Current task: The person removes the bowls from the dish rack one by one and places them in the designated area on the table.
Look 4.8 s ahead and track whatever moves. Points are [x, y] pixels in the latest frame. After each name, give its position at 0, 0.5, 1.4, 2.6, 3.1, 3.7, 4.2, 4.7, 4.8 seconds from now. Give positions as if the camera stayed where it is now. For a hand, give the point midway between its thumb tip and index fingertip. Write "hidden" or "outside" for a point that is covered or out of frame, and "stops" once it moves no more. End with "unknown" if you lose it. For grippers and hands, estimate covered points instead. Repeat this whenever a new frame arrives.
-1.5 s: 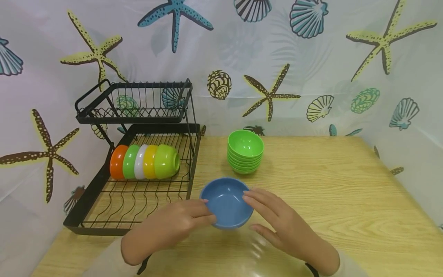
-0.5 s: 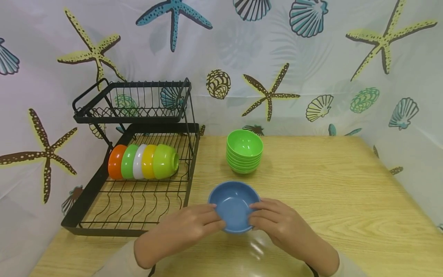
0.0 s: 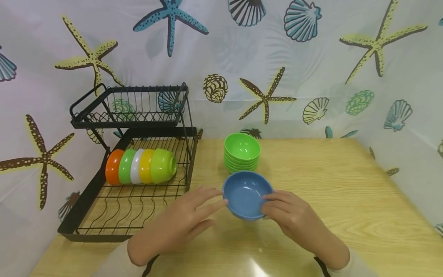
blue bowl: [248, 195] [280, 169] [280, 166] stops
left hand: [223, 209] [197, 186] [193, 190] [189, 179] [171, 161] [161, 155] [161, 156] [165, 165] [166, 165]
right hand: [263, 210] [284, 183] [282, 178] [275, 179] [267, 202] [263, 213] [262, 216] stops

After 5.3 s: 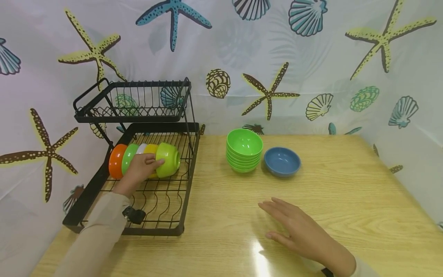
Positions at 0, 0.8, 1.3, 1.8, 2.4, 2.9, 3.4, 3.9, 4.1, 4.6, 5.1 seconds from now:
lime green bowl: [167, 160] [170, 159] [166, 156] [177, 162] [206, 181] [227, 196] [234, 204] [237, 209] [238, 208] [241, 204] [276, 176]
left hand: [168, 158] [168, 153] [164, 152] [175, 162] [202, 193] [216, 212] [224, 220] [227, 224] [227, 224] [230, 218] [208, 188]
right hand: [262, 215] [261, 220] [262, 219] [261, 214] [255, 202] [255, 201] [248, 218] [253, 225] [254, 225] [257, 220] [283, 194]

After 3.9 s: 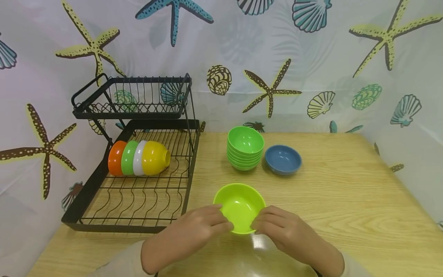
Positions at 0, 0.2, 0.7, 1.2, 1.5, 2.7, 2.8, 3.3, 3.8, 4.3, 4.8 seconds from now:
lime green bowl: [239, 209] [240, 207] [243, 203] [279, 175] [291, 158] [283, 157] stops
left hand: [228, 223] [229, 223] [231, 216] [209, 186] [197, 181] [184, 176] [184, 175] [186, 176] [184, 169] [168, 151] [159, 150]
right hand: [254, 224] [255, 224] [259, 219] [285, 193] [292, 173] [284, 171] [284, 171] [282, 169] [276, 177] [269, 198] [267, 208]

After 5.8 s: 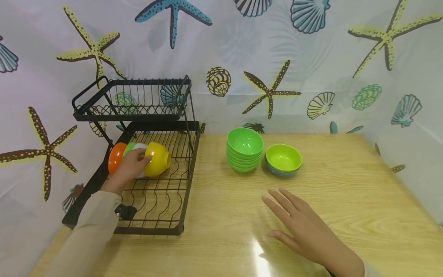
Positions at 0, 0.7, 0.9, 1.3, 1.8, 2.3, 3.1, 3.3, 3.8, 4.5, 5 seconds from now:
yellow bowl: [157, 159] [157, 159] [159, 158] [160, 158] [160, 156] [161, 160] [176, 175] [188, 183] [215, 202] [236, 215] [240, 218]
left hand: [155, 152] [155, 153] [156, 153] [156, 152] [156, 149] [159, 153] [174, 171] [182, 182] [203, 215] [226, 228] [228, 231]
right hand: [265, 211] [265, 211] [264, 211] [264, 212] [263, 214] [264, 214] [261, 215] [260, 212] [258, 210] [248, 226] [254, 234]

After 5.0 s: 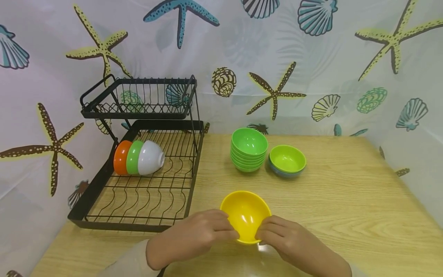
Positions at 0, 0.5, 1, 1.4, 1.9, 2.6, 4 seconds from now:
yellow bowl: [246, 217] [246, 217] [249, 210] [269, 182] [295, 154] [288, 157] [290, 156]
left hand: [232, 231] [233, 230] [239, 226] [233, 206] [218, 197] [210, 197] [210, 194]
right hand: [259, 234] [260, 234] [264, 225] [279, 203] [294, 169] [288, 167] [282, 173]

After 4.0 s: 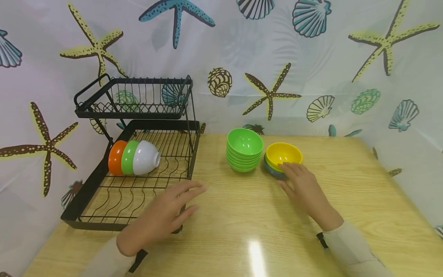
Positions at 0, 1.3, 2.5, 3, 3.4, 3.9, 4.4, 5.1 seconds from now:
white bowl: [146, 158] [150, 157] [148, 157] [148, 157] [149, 157] [153, 156] [152, 157] [169, 175]
left hand: [205, 194] [158, 149] [148, 150] [149, 153] [149, 153] [152, 152] [153, 152] [167, 174]
right hand: [277, 173] [267, 204] [262, 209] stops

